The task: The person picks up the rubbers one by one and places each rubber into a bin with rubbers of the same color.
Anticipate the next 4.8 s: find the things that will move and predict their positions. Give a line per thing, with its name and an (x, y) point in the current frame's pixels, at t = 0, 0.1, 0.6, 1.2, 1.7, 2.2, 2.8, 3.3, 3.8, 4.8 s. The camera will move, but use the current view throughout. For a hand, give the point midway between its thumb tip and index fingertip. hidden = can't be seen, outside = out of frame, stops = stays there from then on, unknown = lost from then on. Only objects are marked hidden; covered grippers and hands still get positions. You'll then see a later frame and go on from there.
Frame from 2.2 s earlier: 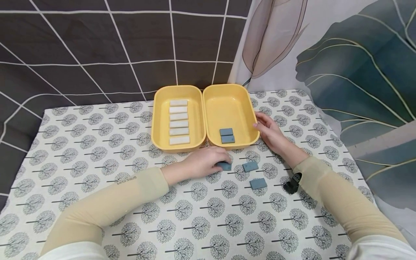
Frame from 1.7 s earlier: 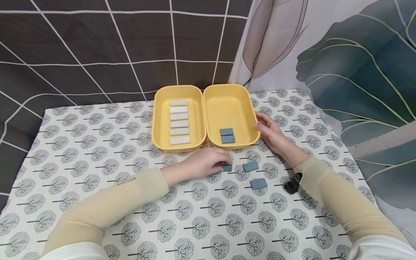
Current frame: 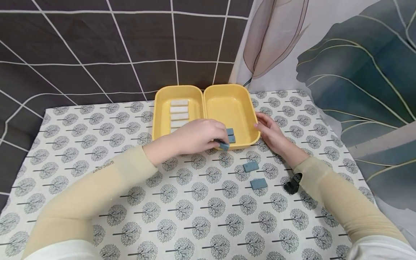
blue-gray rubber: (224, 146) (225, 144) (226, 128) (224, 119) (225, 119) (225, 121) (227, 123) stops
left hand: (227, 147) (228, 144) (229, 127) (227, 117) (228, 116) (228, 118) (230, 120) stops

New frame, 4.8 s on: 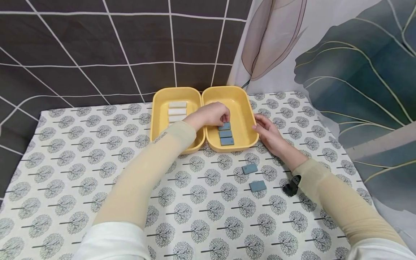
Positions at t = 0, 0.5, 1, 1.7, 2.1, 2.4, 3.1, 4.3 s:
left hand: (228, 124) (228, 124) (228, 124) (228, 124) (228, 123) (230, 121) (245, 124) (257, 169)

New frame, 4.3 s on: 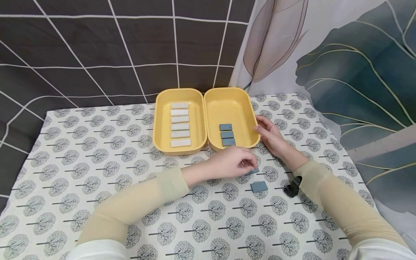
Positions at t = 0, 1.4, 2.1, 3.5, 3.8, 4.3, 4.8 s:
blue-gray rubber: (252, 171) (251, 168) (252, 170) (252, 174) (248, 175) (245, 170) (241, 151)
left hand: (258, 170) (254, 170) (254, 172) (255, 172) (250, 172) (247, 168) (242, 149)

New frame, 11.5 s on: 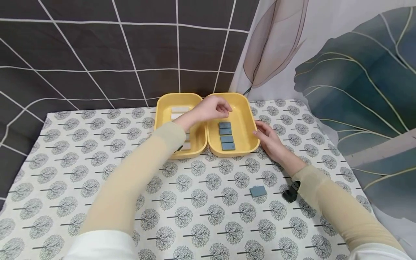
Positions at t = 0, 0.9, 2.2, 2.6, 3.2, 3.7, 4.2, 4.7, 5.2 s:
left hand: (231, 113) (241, 133) (254, 178) (256, 186) (258, 190) (261, 193) stops

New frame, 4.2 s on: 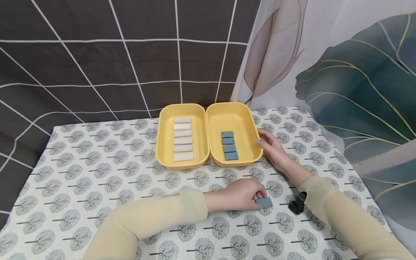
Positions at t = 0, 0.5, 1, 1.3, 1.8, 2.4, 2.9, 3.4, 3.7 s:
blue-gray rubber: (264, 202) (264, 204) (265, 205) (262, 204) (259, 186) (250, 161) (239, 138) (229, 126) (229, 122)
left hand: (266, 205) (266, 207) (266, 206) (263, 203) (259, 185) (251, 159) (239, 137) (230, 124) (229, 120)

